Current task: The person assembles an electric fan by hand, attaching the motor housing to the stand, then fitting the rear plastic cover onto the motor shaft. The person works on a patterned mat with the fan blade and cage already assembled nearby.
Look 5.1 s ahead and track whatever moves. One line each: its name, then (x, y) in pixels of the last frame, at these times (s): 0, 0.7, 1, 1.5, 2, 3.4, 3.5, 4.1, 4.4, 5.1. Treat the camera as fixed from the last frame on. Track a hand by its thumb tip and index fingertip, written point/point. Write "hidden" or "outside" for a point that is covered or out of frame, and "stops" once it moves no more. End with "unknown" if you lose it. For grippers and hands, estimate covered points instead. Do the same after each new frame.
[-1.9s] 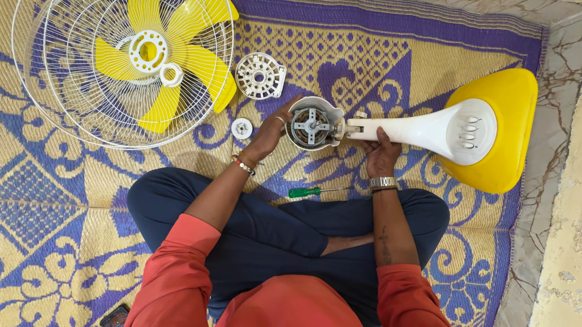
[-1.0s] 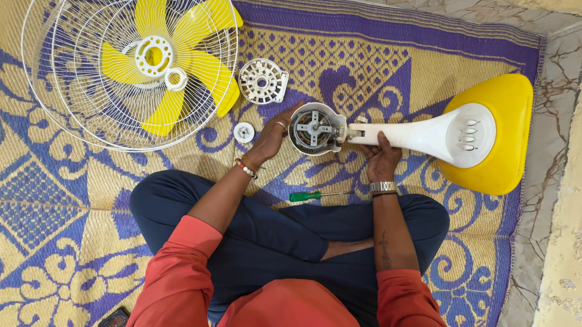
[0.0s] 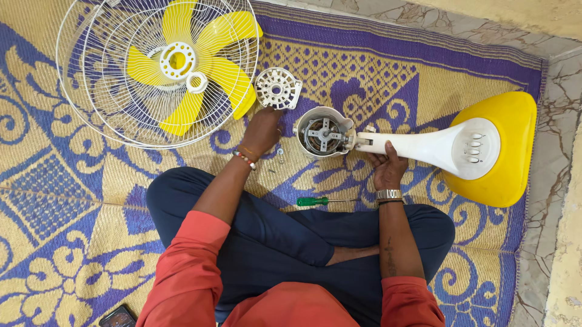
white slotted plastic motor cover: (277, 89) (277, 88) (278, 93) (291, 77) (286, 104) (289, 100) (289, 100) (288, 98) (286, 99) (312, 127)
left hand: (279, 128)/(281, 119) (269, 115)/(273, 111) (270, 115)/(273, 110) (278, 98)/(270, 92) (275, 120)/(272, 114) (278, 114)/(274, 108) (277, 114)/(274, 109) (275, 112)/(273, 102) (264, 104)/(267, 90) (295, 114)/(297, 105)
right hand: (388, 142)/(391, 139) (387, 143)/(389, 140) (387, 142)/(390, 139) (386, 142)/(388, 138) (385, 143)/(385, 139) (382, 144)/(380, 140) (382, 144)/(381, 140) (392, 148)/(377, 156) (398, 149)/(382, 161) (378, 150)/(370, 162)

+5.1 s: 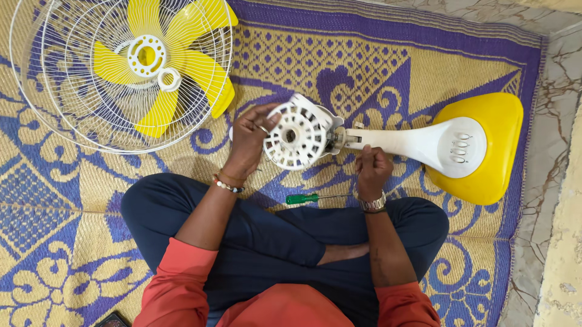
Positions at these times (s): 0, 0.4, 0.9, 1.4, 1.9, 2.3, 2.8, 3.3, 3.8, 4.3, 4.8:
white slotted plastic motor cover: (295, 134) (311, 149) (314, 156) (323, 149) (333, 173) (352, 145) (329, 145) (328, 128) (323, 130) stops
left hand: (277, 118)/(279, 106) (299, 129)/(300, 119) (300, 143)/(305, 130) (288, 135)/(295, 128) (313, 192)/(317, 189) (294, 157)/(302, 147) (298, 143)/(300, 130) (296, 131)/(297, 115) (297, 130)/(297, 115) (296, 132)/(295, 118) (293, 130)/(290, 118)
right hand: (368, 148)/(360, 159) (350, 166)/(345, 153) (344, 162)/(343, 156) (356, 159)/(350, 154) (367, 166)/(359, 163) (368, 171)/(367, 154) (339, 172)/(342, 159) (342, 157)/(363, 133) (337, 157)/(356, 130) (341, 154)/(355, 128) (337, 154)/(350, 128)

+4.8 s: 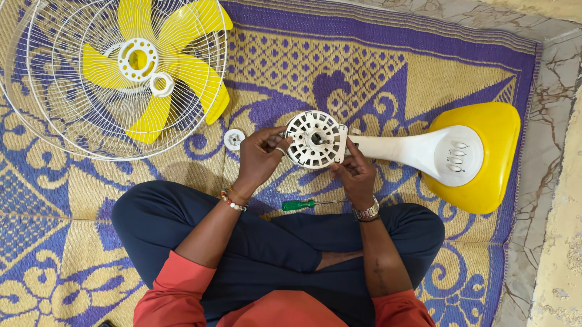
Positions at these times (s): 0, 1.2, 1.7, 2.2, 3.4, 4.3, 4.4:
left hand: (289, 142)/(287, 129) (289, 141)/(289, 124) (287, 141)/(290, 128) (298, 132)/(299, 118) (309, 122)/(312, 110) (306, 119)/(312, 115) (305, 119)/(312, 115)
right hand: (333, 165)/(347, 138) (320, 169)/(335, 132) (318, 171)/(339, 128) stops

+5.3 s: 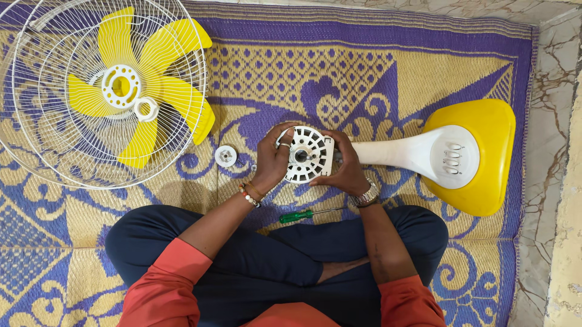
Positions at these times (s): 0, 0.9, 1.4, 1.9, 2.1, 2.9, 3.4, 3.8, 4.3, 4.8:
left hand: (291, 132)/(297, 127) (292, 133)/(299, 128) (283, 128)/(299, 126) (285, 128)/(298, 131) (293, 137)/(299, 131) (293, 135)/(301, 128) (293, 134)/(301, 125) (294, 135)/(299, 125) (310, 188)/(288, 119) (308, 191)/(281, 123)
right hand: (310, 187)/(324, 133) (316, 158)/(325, 134) (308, 188)/(325, 129) (307, 187)/(322, 134) (308, 188)/(322, 134) (314, 189)/(323, 132) (325, 153)/(321, 134) stops

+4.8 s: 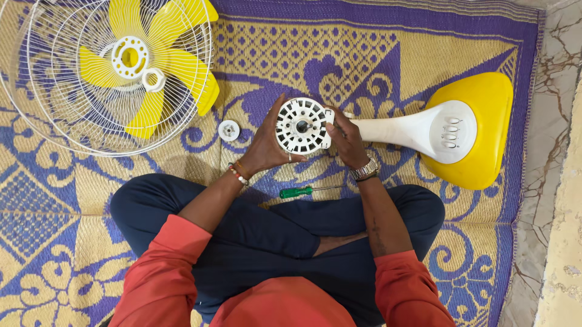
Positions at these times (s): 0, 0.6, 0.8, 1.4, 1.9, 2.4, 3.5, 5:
white fan stand with motor and yellow base: (406, 131) (407, 129) (408, 130) (407, 127) (405, 124) (408, 124) (402, 116) (404, 120)
left hand: (307, 163)/(283, 95) (306, 161)/(285, 98) (307, 158)/(286, 97) (315, 154)/(285, 92) (317, 151)/(284, 94) (314, 143)/(294, 92) (312, 134)/(306, 91) (313, 132)/(305, 92)
right hand: (327, 125)/(324, 107) (327, 121)/(322, 104) (328, 121)/(323, 103) (322, 130)/(323, 105) (321, 128)/(323, 104) (327, 123)/(324, 104) (324, 111)/(319, 103) (306, 150)/(323, 103)

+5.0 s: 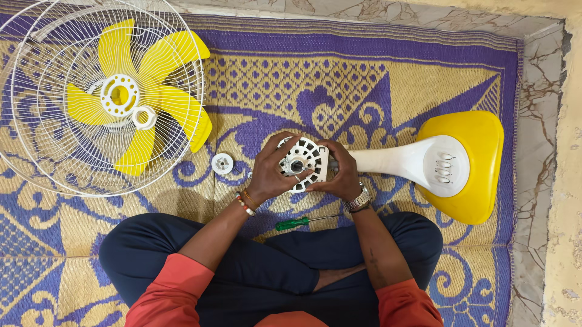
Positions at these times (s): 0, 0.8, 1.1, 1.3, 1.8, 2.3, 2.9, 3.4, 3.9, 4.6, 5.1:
left hand: (311, 174)/(302, 136) (310, 174)/(302, 136) (311, 172)/(303, 136) (312, 171)/(305, 133) (309, 155)/(312, 144) (313, 146)/(316, 146) (339, 152)/(316, 141) (349, 115)/(333, 125) (352, 124)/(318, 132) (346, 125)/(316, 133) (351, 123)/(319, 136)

